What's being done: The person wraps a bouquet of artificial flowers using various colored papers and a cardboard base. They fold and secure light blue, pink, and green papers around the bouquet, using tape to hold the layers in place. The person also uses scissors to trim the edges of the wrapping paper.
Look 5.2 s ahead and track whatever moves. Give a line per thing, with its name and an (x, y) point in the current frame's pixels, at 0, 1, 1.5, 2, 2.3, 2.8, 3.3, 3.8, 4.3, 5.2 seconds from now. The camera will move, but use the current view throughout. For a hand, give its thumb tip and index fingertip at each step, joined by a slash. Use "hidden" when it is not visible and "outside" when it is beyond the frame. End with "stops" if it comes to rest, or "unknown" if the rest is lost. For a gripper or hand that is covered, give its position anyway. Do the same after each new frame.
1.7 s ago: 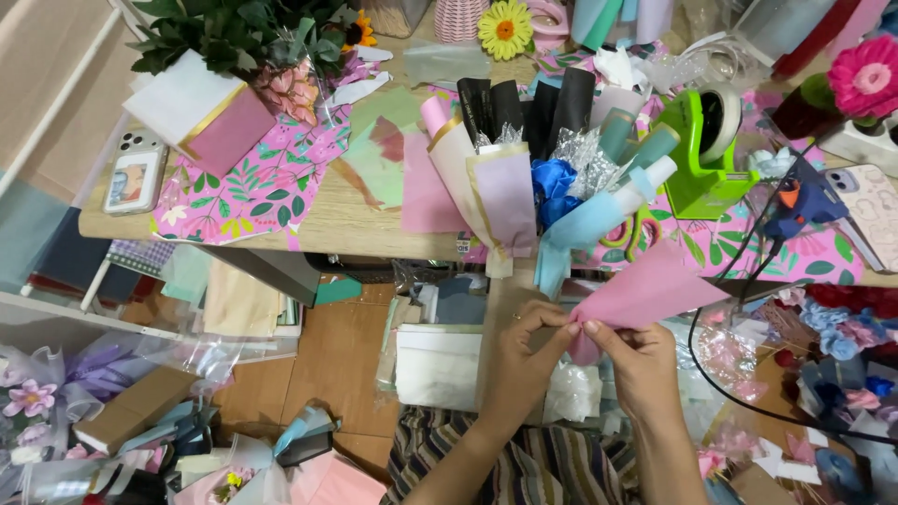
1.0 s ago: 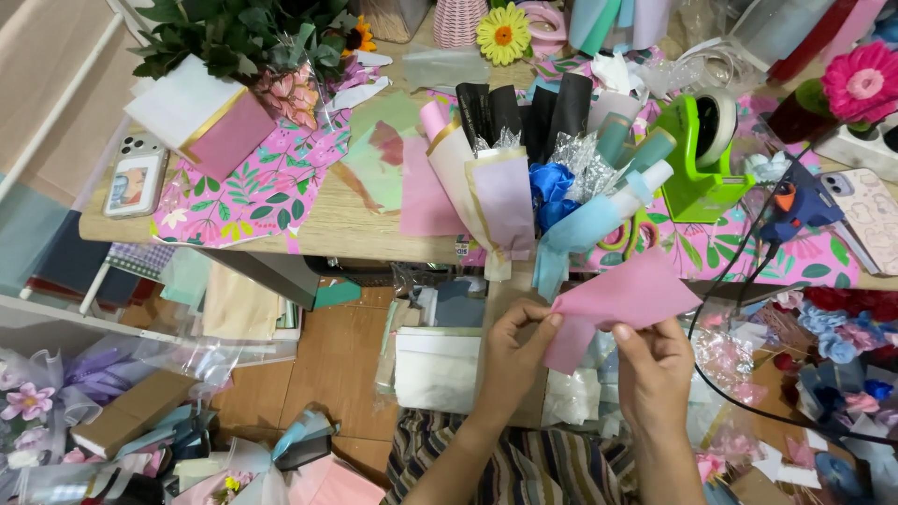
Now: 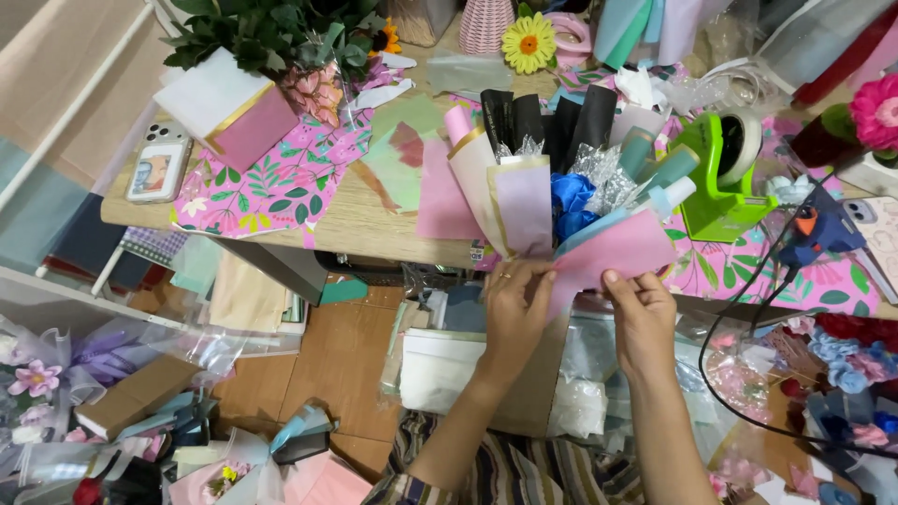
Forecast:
pink wrapping paper sheet: (612, 257) (596, 259) (594, 265) (594, 258) (597, 242) (593, 238) (591, 232) (588, 232) (598, 232) (600, 233)
left hand: (553, 271)/(557, 268) (558, 287)/(565, 274) (569, 302)/(569, 283) (574, 279)/(562, 276) (560, 276)/(557, 277) (575, 274)/(565, 273) (578, 268)/(561, 277) (560, 267)/(552, 271) (560, 267)/(563, 274) (563, 277)/(566, 272)
right hand: (611, 276)/(615, 268) (603, 267)/(610, 270) (638, 276)/(668, 264) (588, 277)/(594, 268) (607, 248)/(608, 240) (619, 217)/(622, 217) (616, 214)/(620, 212) (616, 218)/(619, 216) (670, 207)/(670, 194) (781, 184)/(807, 175)

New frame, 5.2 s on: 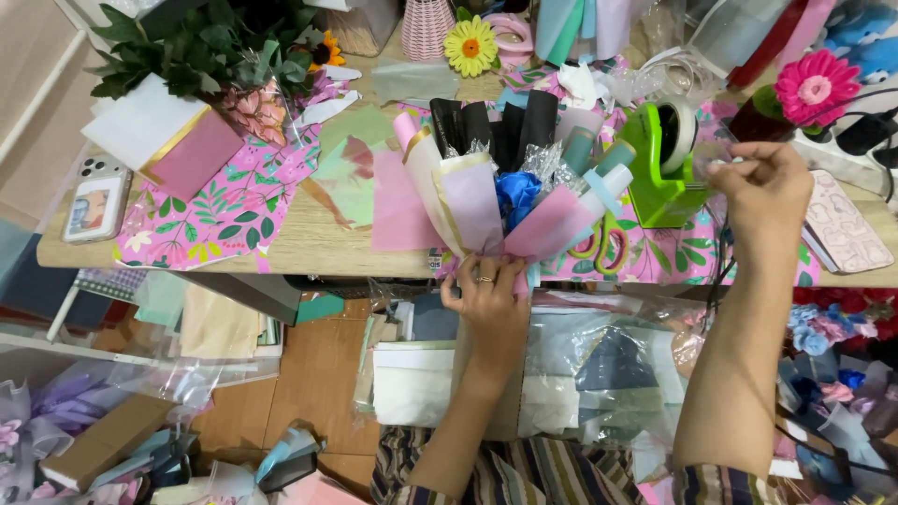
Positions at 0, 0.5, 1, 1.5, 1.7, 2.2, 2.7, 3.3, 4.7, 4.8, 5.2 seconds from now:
left hand: (517, 272)/(518, 267) (520, 274)/(519, 267) (536, 283)/(512, 255) (535, 294)/(514, 267) (536, 295)/(512, 276) (530, 287)/(514, 270) (530, 289)/(519, 264) (532, 289)/(517, 268) (521, 309)/(494, 264) (520, 310)/(493, 264) (533, 315)/(501, 260)
right hand: (713, 163)/(735, 151) (689, 220)/(699, 226) (675, 243)/(680, 250) (508, 255)/(521, 257) (500, 259)/(511, 261) (510, 269)/(508, 257) (532, 277)/(534, 277) (537, 267)/(538, 268) (539, 264)/(562, 251) (537, 264)/(558, 251) (548, 256)/(555, 257)

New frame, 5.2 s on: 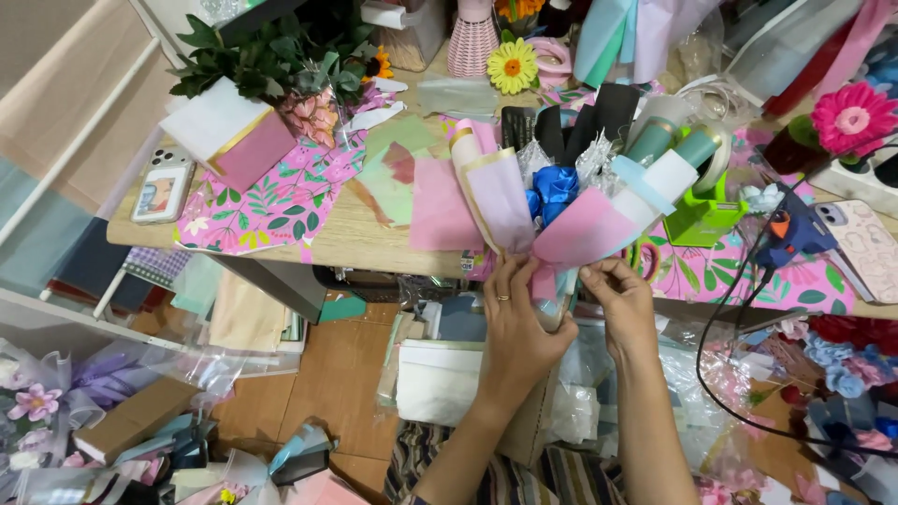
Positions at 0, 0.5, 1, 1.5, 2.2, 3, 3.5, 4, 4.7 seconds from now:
pink wrapping paper sheet: (579, 231) (618, 227) (619, 240) (588, 188) (618, 187) stops
pink wrapping paper sheet: (442, 208) (442, 208) (442, 208) (439, 200) (453, 244) (662, 259) (643, 272) (636, 269) (610, 254)
blue flower bouquet on cardboard base: (544, 209) (575, 197) (580, 212) (556, 188) (574, 190) stops
left hand: (565, 319)/(538, 263) (594, 311)/(565, 256) (544, 308)/(536, 266) (492, 258)/(454, 222) (431, 259)/(425, 247) (579, 311)/(571, 311) (579, 314)/(570, 315) (576, 309)/(574, 317) (569, 304)/(568, 309)
right hand: (581, 266)/(588, 268) (612, 259)/(594, 258) (590, 268)/(607, 264) (573, 233)/(587, 243) (598, 277)/(593, 270) (601, 301)/(596, 286) (602, 305)/(611, 300) (605, 305)/(624, 275) (586, 318)/(590, 300)

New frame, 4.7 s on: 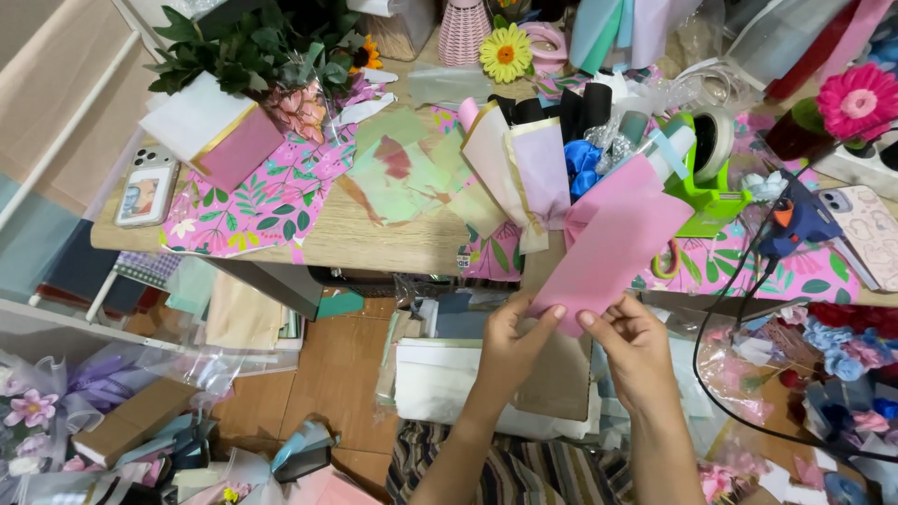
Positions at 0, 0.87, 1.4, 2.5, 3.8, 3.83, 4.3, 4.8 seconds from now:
pink wrapping paper sheet: (620, 181) (620, 181) (620, 181) (620, 181) (601, 206) (600, 210) (557, 229) (543, 236)
pink wrapping paper sheet: (612, 257) (605, 273) (602, 257) (590, 255) (295, 266) (293, 267) (214, 294) (203, 298)
blue flower bouquet on cardboard base: (571, 185) (571, 185) (571, 185) (571, 185) (567, 188) (566, 191) (544, 193) (531, 201)
left hand: (569, 306)/(568, 310) (577, 318)/(567, 325) (576, 308)/(571, 314) (577, 305)/(578, 319) (361, 297)/(358, 283) (359, 298)/(357, 286) (292, 313)/(295, 308) (283, 317)/(287, 307)
right hand: (587, 317)/(591, 298) (584, 310)/(588, 303) (579, 309)/(588, 306) (572, 307)/(586, 308) (547, 303)/(544, 298) (539, 306)/(538, 301) (470, 284)/(472, 289) (448, 272)/(457, 282)

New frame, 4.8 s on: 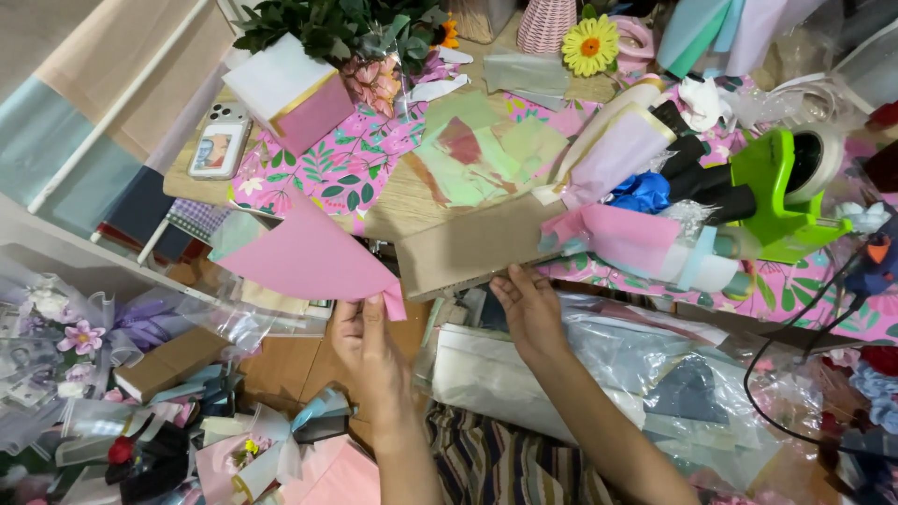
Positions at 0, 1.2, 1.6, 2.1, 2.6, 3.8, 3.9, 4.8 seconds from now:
pink wrapping paper sheet: (309, 258) (595, 168) (593, 167) (604, 159) (601, 163) (604, 163) (604, 163) (606, 156)
left hand: (370, 287)/(374, 278) (553, 203)/(543, 209) (553, 200)/(543, 202) (549, 194)/(553, 187) (577, 208)/(559, 201) (572, 210)/(568, 205) (569, 208)/(570, 206) (568, 203)/(568, 204)
right hand: (514, 264)/(521, 275) (655, 155)/(646, 134) (642, 166)/(634, 150) (651, 162)/(654, 170) (648, 162)/(648, 168) (647, 161)/(648, 167) (647, 161)/(649, 168) (674, 146)/(669, 135)

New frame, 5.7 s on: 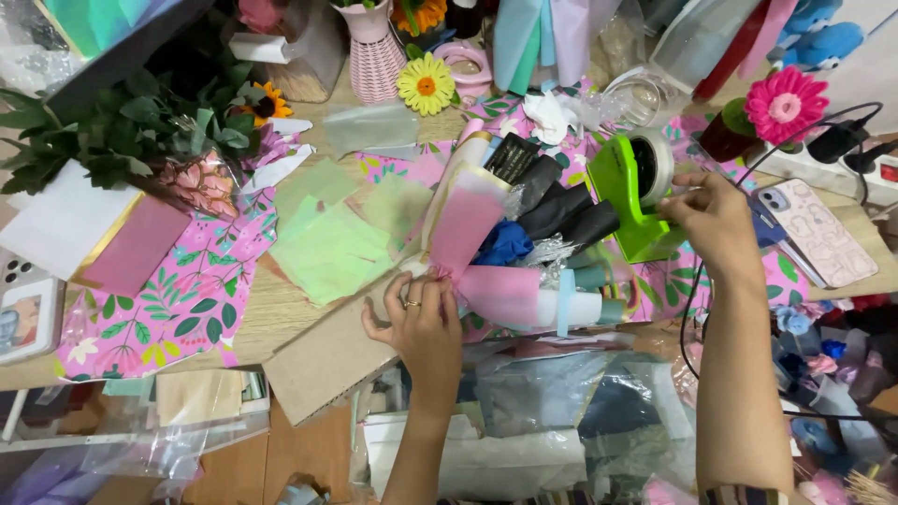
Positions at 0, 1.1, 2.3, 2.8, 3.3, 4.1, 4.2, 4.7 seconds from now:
pink wrapping paper sheet: (463, 227) (465, 227) (452, 218) stops
left hand: (440, 284)/(447, 293) (446, 286)/(447, 289) (438, 283)/(432, 277) (425, 286)/(412, 275) (429, 284)/(425, 274) (434, 279)/(432, 274) stops
right hand: (664, 203)/(672, 184) (677, 276)/(681, 272) (444, 273)/(444, 266) (438, 278)/(429, 266) (431, 274)/(424, 266) (511, 320)/(491, 304) (498, 314)/(479, 290) (453, 300)/(457, 305)

